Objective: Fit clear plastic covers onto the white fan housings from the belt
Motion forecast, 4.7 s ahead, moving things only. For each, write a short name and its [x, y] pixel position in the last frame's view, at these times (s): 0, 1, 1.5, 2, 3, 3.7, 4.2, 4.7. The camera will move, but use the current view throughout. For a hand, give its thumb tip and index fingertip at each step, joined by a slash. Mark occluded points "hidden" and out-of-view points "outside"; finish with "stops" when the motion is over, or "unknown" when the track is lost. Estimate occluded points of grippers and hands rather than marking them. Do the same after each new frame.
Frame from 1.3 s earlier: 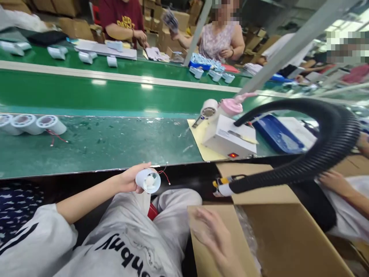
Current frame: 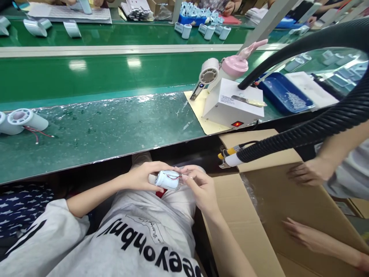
white fan housing with wires: [167, 179] [168, 185] [199, 170] [207, 167] [194, 195] [190, 198] [188, 198] [188, 193]
clear plastic cover: [184, 178] [183, 186] [204, 181] [210, 176] [212, 203] [205, 206] [201, 205] [197, 198]
left hand: [164, 193]/[175, 170] [162, 201]/[177, 170] [203, 171]/[202, 159] [215, 165]/[211, 156] [186, 210]/[208, 184] [181, 215]/[208, 187] [182, 213]/[205, 190] [187, 211]/[200, 179]
right hand: [181, 175]/[184, 185] [176, 197]/[177, 176] [204, 181]/[206, 174] [214, 177]/[212, 170] [201, 211]/[206, 190] [212, 195]/[197, 192] [203, 181]/[180, 198] [191, 211]/[195, 196]

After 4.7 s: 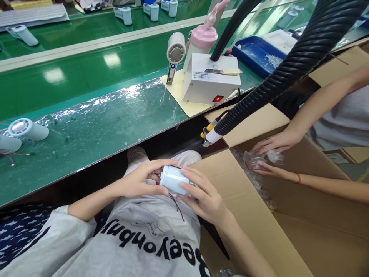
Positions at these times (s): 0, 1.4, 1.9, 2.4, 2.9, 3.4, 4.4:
white fan housing with wires: [174, 180] hidden [65, 73] stops
white fan housing with wires: hidden hidden [33, 139] [117, 142] [157, 163] [162, 164] [164, 176]
clear plastic cover: hidden hidden hidden hidden [168, 166] [171, 164] [173, 174]
right hand: [179, 197]/[178, 182] [226, 147]/[229, 145] unknown

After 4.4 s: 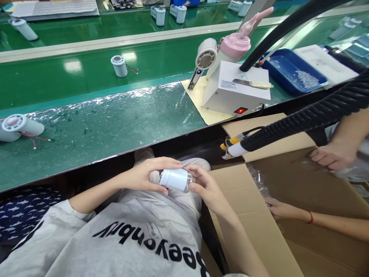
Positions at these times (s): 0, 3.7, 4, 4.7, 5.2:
white fan housing with wires: [174, 180] [118, 66] stops
white fan housing with wires: hidden [126, 142] [159, 179] [172, 170] [173, 176]
clear plastic cover: hidden hidden [180, 163] [190, 175] [189, 179]
left hand: [169, 197]/[185, 167] [123, 127]/[133, 137] [167, 172]/[169, 175] [172, 184]/[179, 160] [170, 193]/[182, 163]

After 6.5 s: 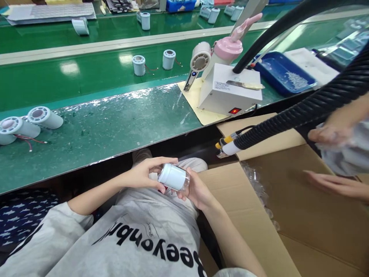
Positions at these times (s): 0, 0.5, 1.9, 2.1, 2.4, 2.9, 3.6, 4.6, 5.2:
white fan housing with wires: [172, 177] [208, 162] [204, 179] [192, 176] [184, 174] [179, 172] [171, 171] [176, 181] [178, 184]
clear plastic cover: [184, 182] [209, 171] hidden hidden hidden hidden hidden hidden hidden
clear plastic cover: hidden hidden hidden hidden hidden [283, 196] [188, 180] [194, 186] [192, 186]
left hand: [166, 194]/[179, 160] [213, 169]/[217, 152] [209, 165]/[210, 174] [196, 165]/[198, 170] [188, 162]/[189, 170] unknown
right hand: [183, 163]/[171, 174] [212, 159]/[202, 161] unknown

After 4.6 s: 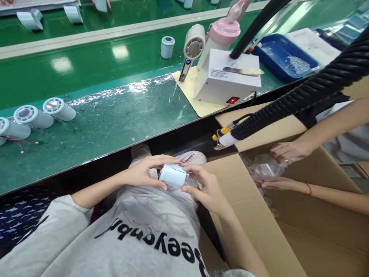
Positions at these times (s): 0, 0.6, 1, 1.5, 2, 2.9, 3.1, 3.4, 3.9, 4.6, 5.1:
white fan housing with wires: [172, 175] [174, 178] [173, 180] [172, 182] [152, 159] [179, 163] [174, 164] [184, 170] [168, 165] [172, 164] [175, 163]
clear plastic cover: [191, 180] [188, 180] [187, 182] [185, 184] [208, 181] [312, 276] outside hidden hidden hidden hidden
left hand: [168, 193]/[182, 161] [166, 195]/[182, 165] [165, 196]/[182, 166] [165, 196]/[182, 170] [150, 158]/[156, 151] [183, 155]/[182, 158] [178, 154]/[179, 160] [190, 159]/[189, 167] [171, 153]/[170, 158] unknown
right hand: [180, 187]/[181, 170] [186, 177]/[182, 169] [187, 169]/[181, 172] [187, 171]/[180, 174] [227, 175]/[212, 176] outside outside outside [251, 189]/[254, 186] [257, 197]/[259, 195] [282, 210]/[297, 227]

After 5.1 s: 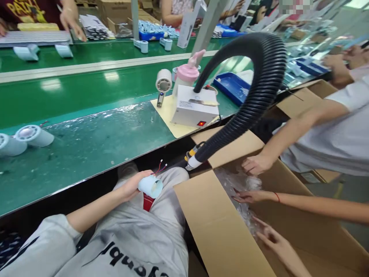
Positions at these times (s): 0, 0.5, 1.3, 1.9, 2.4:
white fan housing with wires: [150, 185] [140, 198] [145, 193] [142, 201] [143, 203]
clear plastic cover: [258, 229] [161, 183] [160, 200] [158, 202] [156, 204]
left hand: [152, 172]/[151, 180] [148, 188]/[149, 190] [144, 208]/[152, 181] [136, 222]/[151, 187] [135, 224]/[150, 188]
right hand: [251, 224]/[268, 240] [160, 188]/[152, 183] [148, 207]/[149, 191] [148, 215]/[152, 191] [151, 201]/[153, 191]

